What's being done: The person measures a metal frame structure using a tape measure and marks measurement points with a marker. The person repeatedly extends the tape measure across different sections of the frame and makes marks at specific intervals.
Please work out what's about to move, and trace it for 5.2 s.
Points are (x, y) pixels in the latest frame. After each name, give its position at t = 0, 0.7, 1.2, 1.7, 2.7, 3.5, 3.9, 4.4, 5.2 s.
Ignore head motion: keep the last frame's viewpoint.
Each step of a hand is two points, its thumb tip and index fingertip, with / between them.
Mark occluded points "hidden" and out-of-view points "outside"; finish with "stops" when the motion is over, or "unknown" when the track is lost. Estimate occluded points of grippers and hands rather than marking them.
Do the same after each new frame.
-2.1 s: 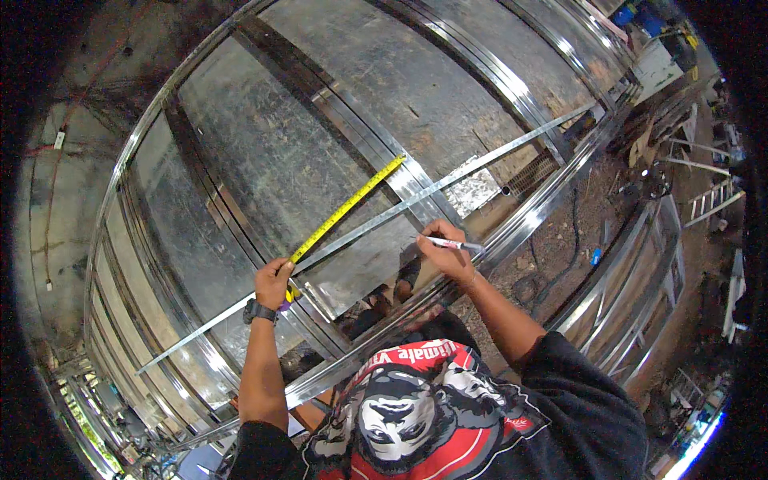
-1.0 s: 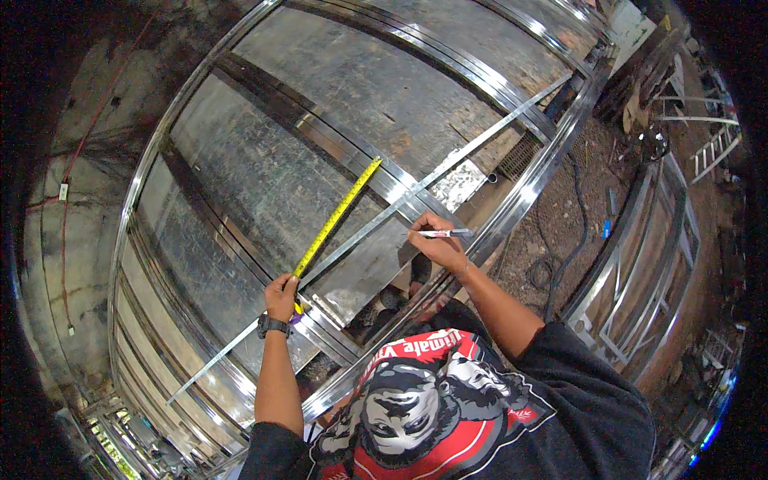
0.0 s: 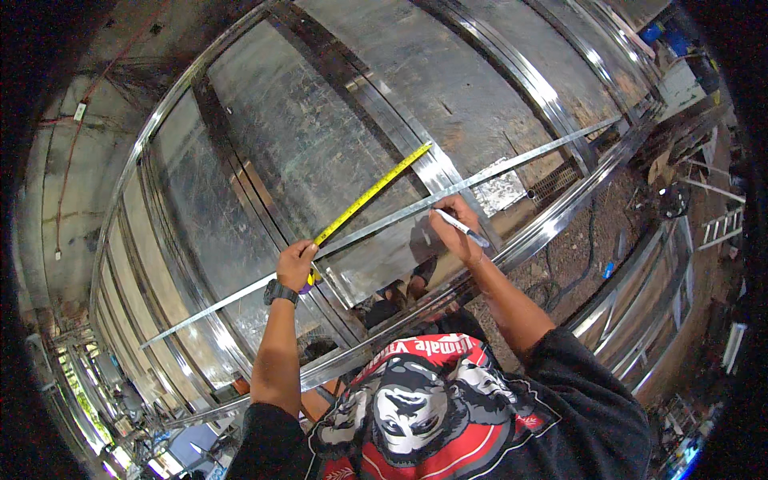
purple tape measure with yellow blade: (362, 200) (365, 201) (362, 203) (357, 211) (354, 225) (360, 224) stops
white marker pen: (460, 226) (451, 226) (449, 227) (438, 251) (395, 240) (465, 250) (438, 240) (435, 246) (431, 256)
left hand: (314, 247)/(313, 244) (315, 249)/(312, 246) (314, 248)/(312, 246) (302, 251)/(301, 250) stops
right hand: (432, 212)/(437, 209) (425, 213)/(432, 213) (424, 214)/(433, 214) (410, 228)/(413, 211) (391, 221)/(374, 204) (447, 232)/(449, 223) (410, 230)/(418, 224) (407, 231)/(415, 229) (406, 244)/(416, 241)

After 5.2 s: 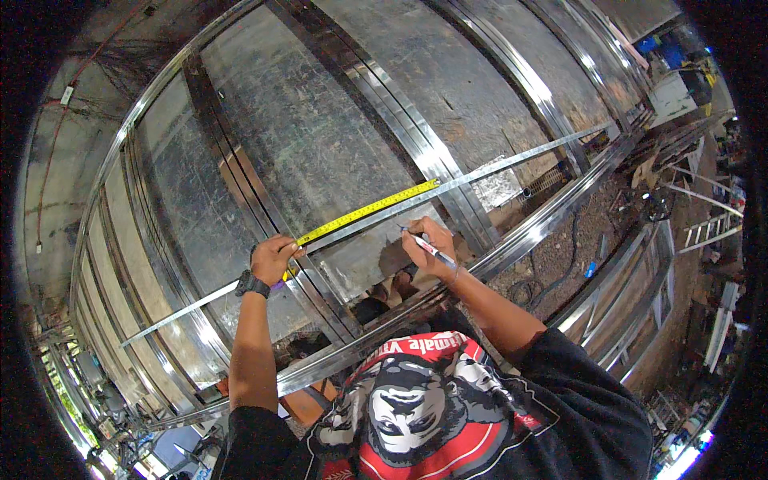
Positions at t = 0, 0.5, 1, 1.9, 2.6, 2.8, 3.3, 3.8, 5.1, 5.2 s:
purple tape measure with yellow blade: (356, 215) (360, 212) (366, 214) stops
white marker pen: (431, 250) (434, 250) (472, 188) (461, 197) (464, 194) (464, 195) (465, 241) (450, 238) (438, 242) (438, 241)
left hand: (294, 246)/(295, 245) (299, 245)/(300, 245) (303, 245)/(301, 241) (356, 220)/(352, 216) (356, 223)/(351, 219) (356, 223)/(350, 219) (358, 222)/(353, 219) stops
right hand: (405, 237)/(416, 234) (409, 237)/(417, 235) (451, 175)/(451, 167) (447, 181)/(445, 174) (448, 180)/(445, 170) (448, 180)/(446, 169) (447, 220)/(447, 205) (433, 220)/(432, 204) (419, 228)/(413, 212) (418, 227)/(412, 213)

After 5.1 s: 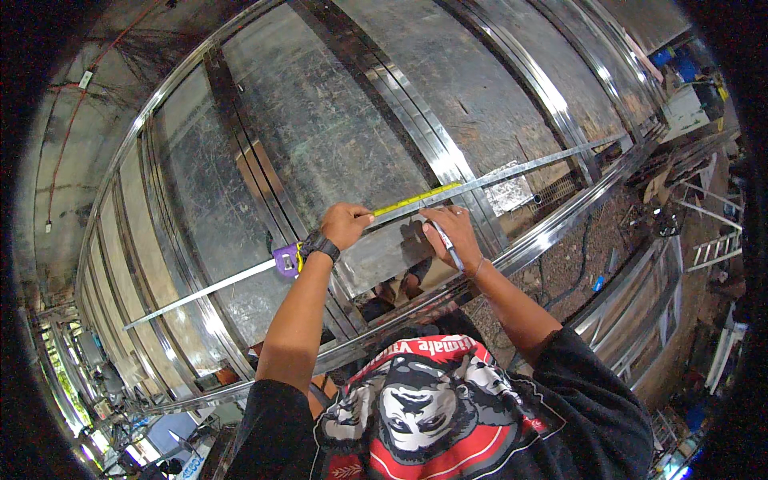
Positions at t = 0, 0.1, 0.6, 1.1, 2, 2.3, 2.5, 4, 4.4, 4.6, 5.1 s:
white marker pen: (448, 244) (447, 242) (447, 234) (447, 222) (442, 226) (435, 226) (434, 225) (423, 232) (419, 207) (417, 206) (421, 213)
right hand: (429, 228)/(424, 212) (429, 227)/(424, 213) (426, 223)/(428, 215) (420, 217)/(425, 211) (415, 221)/(420, 216) (409, 220)/(414, 215) (408, 220)/(413, 215) (399, 210)/(395, 199) (408, 205)/(399, 197) (405, 205)/(396, 198) (401, 203)/(398, 190)

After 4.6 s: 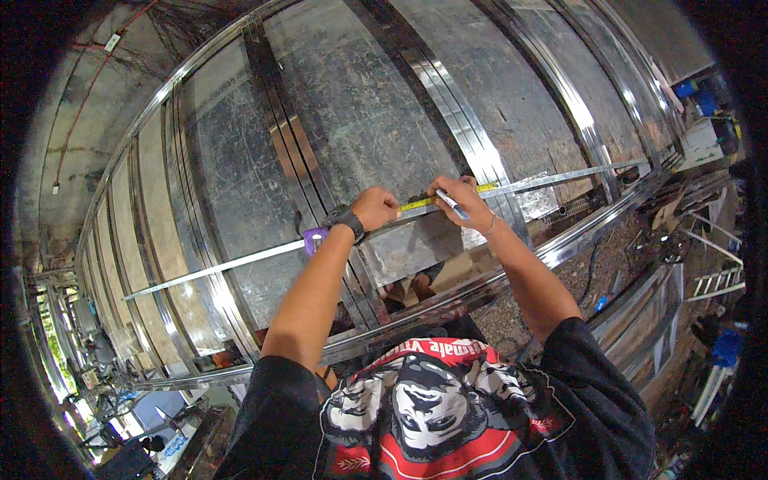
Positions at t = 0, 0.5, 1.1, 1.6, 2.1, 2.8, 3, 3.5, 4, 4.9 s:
purple tape measure with yellow blade: (409, 206) (406, 207) (405, 208) (406, 209) (407, 209) (407, 212) (409, 207) (405, 205) (392, 204) (359, 213)
white marker pen: (451, 203) (457, 210) (450, 221) (455, 221) (441, 225) (444, 229) (468, 265) (461, 291) (464, 287) (472, 278)
left hand: (398, 214)/(397, 207) (394, 216)/(392, 210) (396, 215)/(394, 210) (396, 215)/(394, 209) (397, 214)/(394, 209) (397, 218)/(395, 213) (393, 215)/(390, 209) (389, 214)/(386, 209) (373, 212)/(370, 206) (320, 226)/(319, 222)
right hand: (439, 201)/(432, 193) (438, 198)/(438, 185) (423, 217)/(432, 217) (425, 218)/(435, 217) (413, 223)/(422, 219) (418, 226)/(424, 221) (443, 248)/(448, 237) (446, 273)/(448, 261) (451, 269)/(454, 258) (462, 253)/(467, 240)

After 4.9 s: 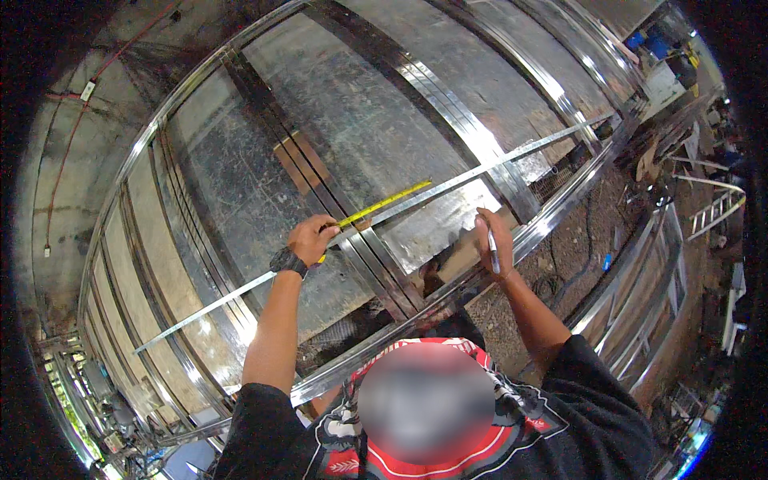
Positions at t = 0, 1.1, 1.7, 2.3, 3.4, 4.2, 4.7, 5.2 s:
white marker pen: (492, 245) (449, 191) (448, 192) (485, 196) (466, 266) (463, 257) (452, 229) (439, 228)
right hand: (478, 223)/(479, 212) (433, 189)/(428, 179) (432, 190)/(427, 179) (469, 178)/(470, 168) (451, 248)/(451, 238) (447, 239)/(447, 229) (427, 221)/(432, 216) (415, 218)/(422, 213)

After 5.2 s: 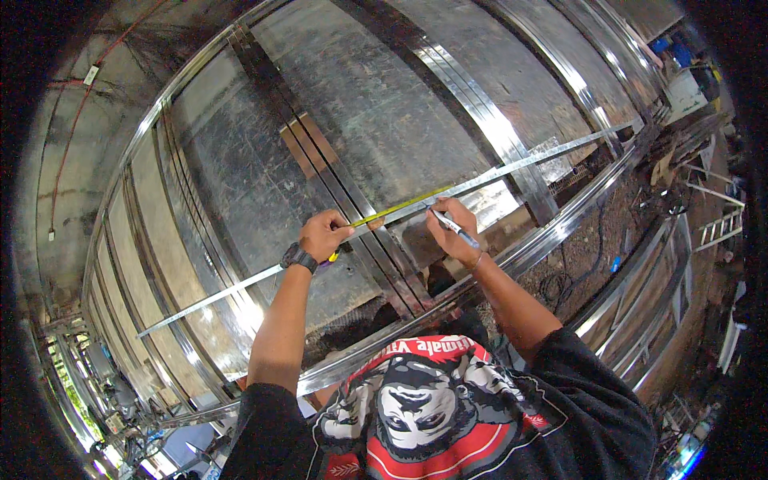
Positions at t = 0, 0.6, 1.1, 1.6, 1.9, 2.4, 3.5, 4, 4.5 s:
white marker pen: (454, 227) (441, 229) (434, 230) (427, 228) (424, 228) (430, 225) (417, 229) (422, 244) (406, 234)
right hand: (429, 215)/(437, 210) (416, 219)/(423, 216) (408, 221)/(413, 217) (401, 224)/(408, 220) (400, 223)/(406, 219) (403, 221)/(408, 218) (391, 228)/(396, 222) (392, 238)/(398, 232) (379, 231)/(384, 226)

